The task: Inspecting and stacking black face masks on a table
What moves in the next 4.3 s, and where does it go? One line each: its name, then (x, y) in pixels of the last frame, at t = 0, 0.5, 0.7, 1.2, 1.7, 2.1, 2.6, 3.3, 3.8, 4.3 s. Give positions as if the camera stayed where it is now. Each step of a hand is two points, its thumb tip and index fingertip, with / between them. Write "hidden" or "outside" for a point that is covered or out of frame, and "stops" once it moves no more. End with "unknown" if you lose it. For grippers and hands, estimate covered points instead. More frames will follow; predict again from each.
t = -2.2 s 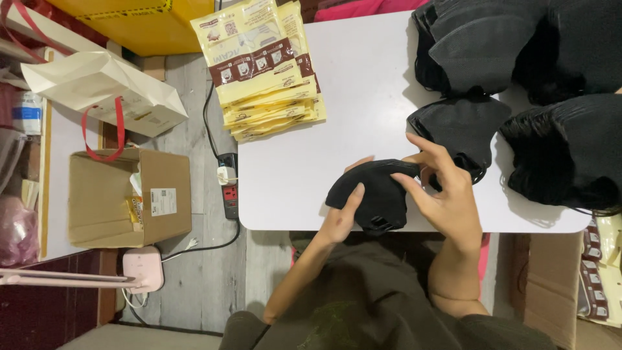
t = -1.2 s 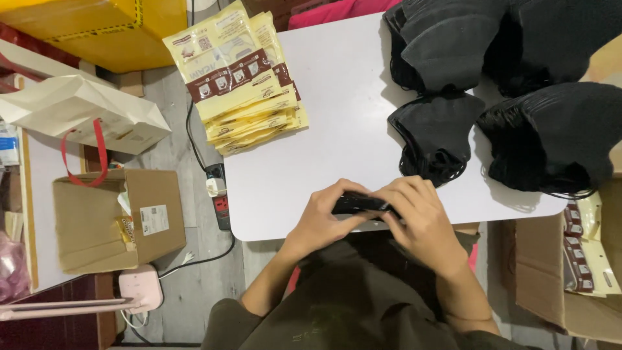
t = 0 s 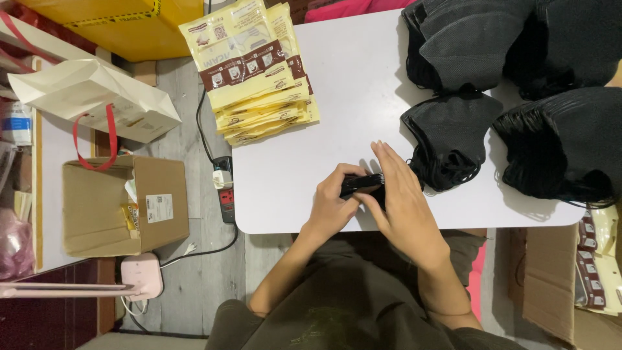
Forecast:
left hand: (366, 188)/(361, 177) (372, 186)/(361, 177) (374, 186)/(362, 177) (369, 187)/(361, 176) (365, 186)/(359, 175) (363, 185)/(359, 174) (345, 190)/(342, 176) (368, 213)/(373, 191) (366, 210)/(371, 191) (366, 207)/(371, 189)
right hand: (359, 194)/(376, 144) (358, 197)/(379, 146) (357, 197)/(377, 143) (361, 196)/(376, 147) (363, 192)/(374, 147) (363, 189)/(367, 155) (386, 186)/(394, 172) (380, 182)/(390, 171) (380, 178)/(386, 168) (379, 177)/(385, 168)

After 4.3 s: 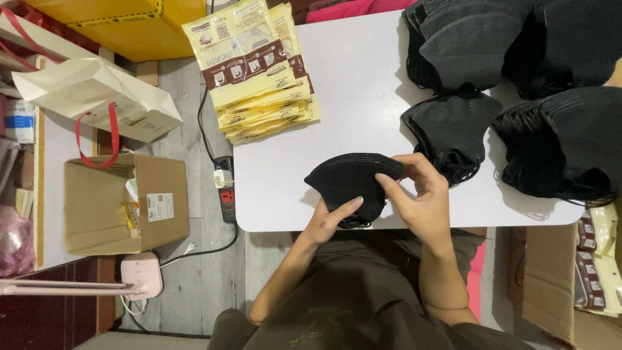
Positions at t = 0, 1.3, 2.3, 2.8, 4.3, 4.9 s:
stack of black face masks: (354, 185) (356, 176) (360, 173) (355, 170) (353, 164) (353, 163)
single black face mask: (453, 126) (453, 126) (453, 126) (453, 126) (448, 131) (460, 196)
left hand: (366, 204)/(372, 186) (366, 193)/(373, 181) (365, 184)/(379, 179) (360, 182)/(374, 173) (359, 174)/(372, 167) (358, 174)/(370, 168)
right hand: (379, 174)/(386, 164) (394, 159)/(415, 145) (449, 129)/(457, 101) (445, 127)/(472, 95) (489, 159)/(494, 150) (514, 176)/(520, 180)

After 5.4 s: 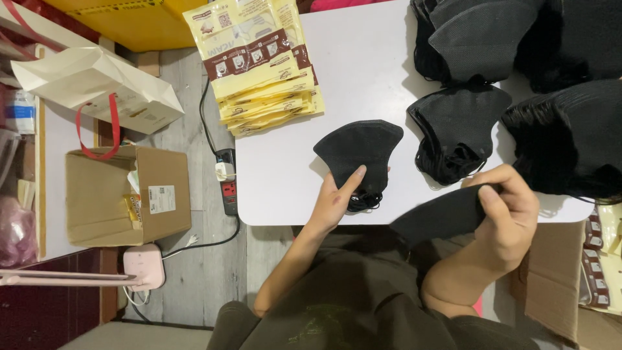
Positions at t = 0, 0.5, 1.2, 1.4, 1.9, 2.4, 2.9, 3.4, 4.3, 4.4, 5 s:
stack of black face masks: (360, 157) (359, 155) (361, 152) (361, 149) (362, 142) (363, 153) (363, 161) (364, 164) (366, 174) (366, 173) (390, 195)
single black face mask: (444, 216) (404, 248) (362, 194) (363, 187) (367, 177) (363, 167) (363, 165) (364, 167) hidden hidden hidden
left hand: (365, 168)/(379, 162) (376, 169)/(379, 159) (394, 157)/(385, 161) (393, 158)/(384, 160) (331, 156)/(330, 154) (310, 163)/(309, 157) (367, 180)/(361, 170) (362, 187)/(356, 177) (347, 187)/(360, 179) (328, 182)/(350, 176) (375, 214)/(374, 175)
right hand: (484, 190)/(472, 189) (403, 234)/(395, 238) (397, 185)/(394, 180) (398, 176)/(398, 173) (401, 165)/(402, 165) (399, 155)/(406, 157) (394, 151)/(407, 156) (393, 150)/(407, 158) (398, 156)/(407, 130) (399, 155)/(406, 131) (403, 192)/(423, 163)

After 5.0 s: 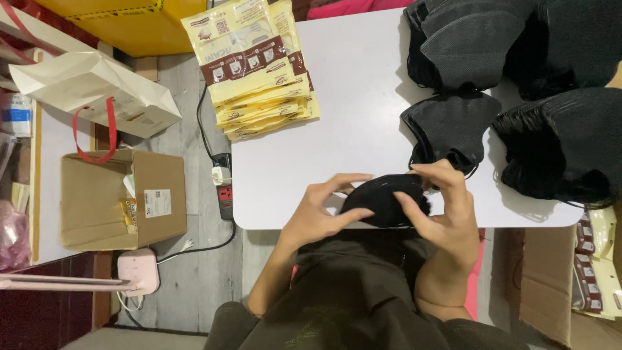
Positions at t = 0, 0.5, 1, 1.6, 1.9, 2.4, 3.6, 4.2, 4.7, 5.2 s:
stack of black face masks: (385, 198) (361, 179) (357, 176) (358, 177) (363, 185) (370, 194) (379, 190) (378, 185) (372, 175) (371, 173)
left hand: (370, 216)/(369, 178) (366, 189)/(358, 166) (368, 179)/(357, 168) (369, 186)/(357, 169) (360, 189)/(354, 177) (358, 198)/(356, 177) (382, 204)/(384, 208) (377, 198)/(384, 189) (386, 190)/(391, 184) (389, 188)/(390, 180)
right hand: (398, 195)/(417, 166) (352, 201)/(366, 151) (340, 196)/(364, 139) (349, 195)/(363, 143) (361, 187)/(360, 171) (397, 192)/(401, 178) (394, 170)/(395, 160) (393, 167)/(397, 154) (451, 132)/(447, 127) (444, 133)/(454, 117)

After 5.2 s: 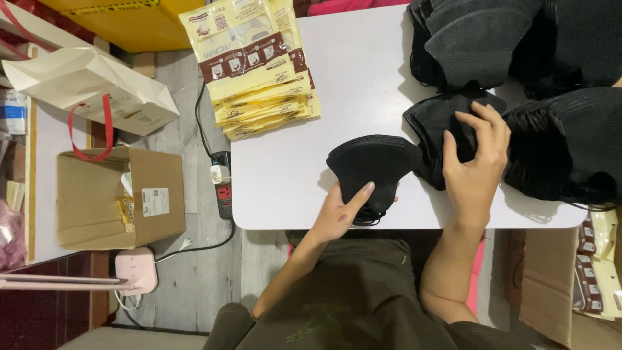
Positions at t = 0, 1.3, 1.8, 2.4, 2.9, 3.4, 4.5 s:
stack of black face masks: (373, 172) (375, 172) (373, 171) (371, 171) (372, 171) (370, 170) (362, 161)
single black face mask: (451, 122) (451, 122) (451, 122) (451, 119) (452, 120) (473, 167) (458, 190)
left hand: (392, 187)/(392, 179) (375, 184)/(386, 182) (373, 185)/(385, 179) (372, 183)/(382, 178) (371, 183)/(383, 180) (371, 183)/(383, 180) (362, 172)/(375, 162)
right hand: (449, 132)/(459, 116) (450, 134)/(470, 106) (449, 132)/(476, 107) (455, 134)/(458, 126) (469, 147)/(495, 126) (497, 165)/(506, 175) (502, 188)/(498, 179)

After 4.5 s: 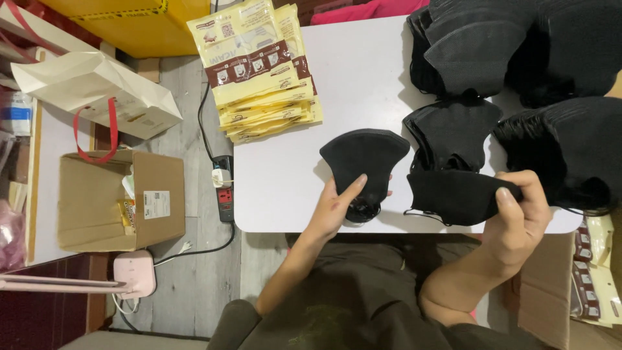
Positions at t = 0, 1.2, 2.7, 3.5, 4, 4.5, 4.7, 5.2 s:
stack of black face masks: (364, 165) (377, 165) (379, 172) (377, 180) (366, 191) (370, 195) (368, 195) (369, 186)
single black face mask: (460, 194) (370, 212) (378, 177) (377, 182) hidden hidden hidden hidden
left hand: (365, 177)/(378, 166) (400, 178)/(392, 179) (371, 193)/(372, 184) (366, 198)/(372, 187) (339, 187)/(355, 158) (361, 182)/(374, 178) (358, 176)/(371, 176) (364, 193)/(347, 160)
right hand: (502, 193)/(499, 185) (404, 200)/(407, 198) (413, 164)/(427, 168) (411, 169)/(418, 164) (397, 187)/(399, 180) (399, 187)/(398, 180) (393, 192)/(395, 181) (379, 186)/(392, 159)

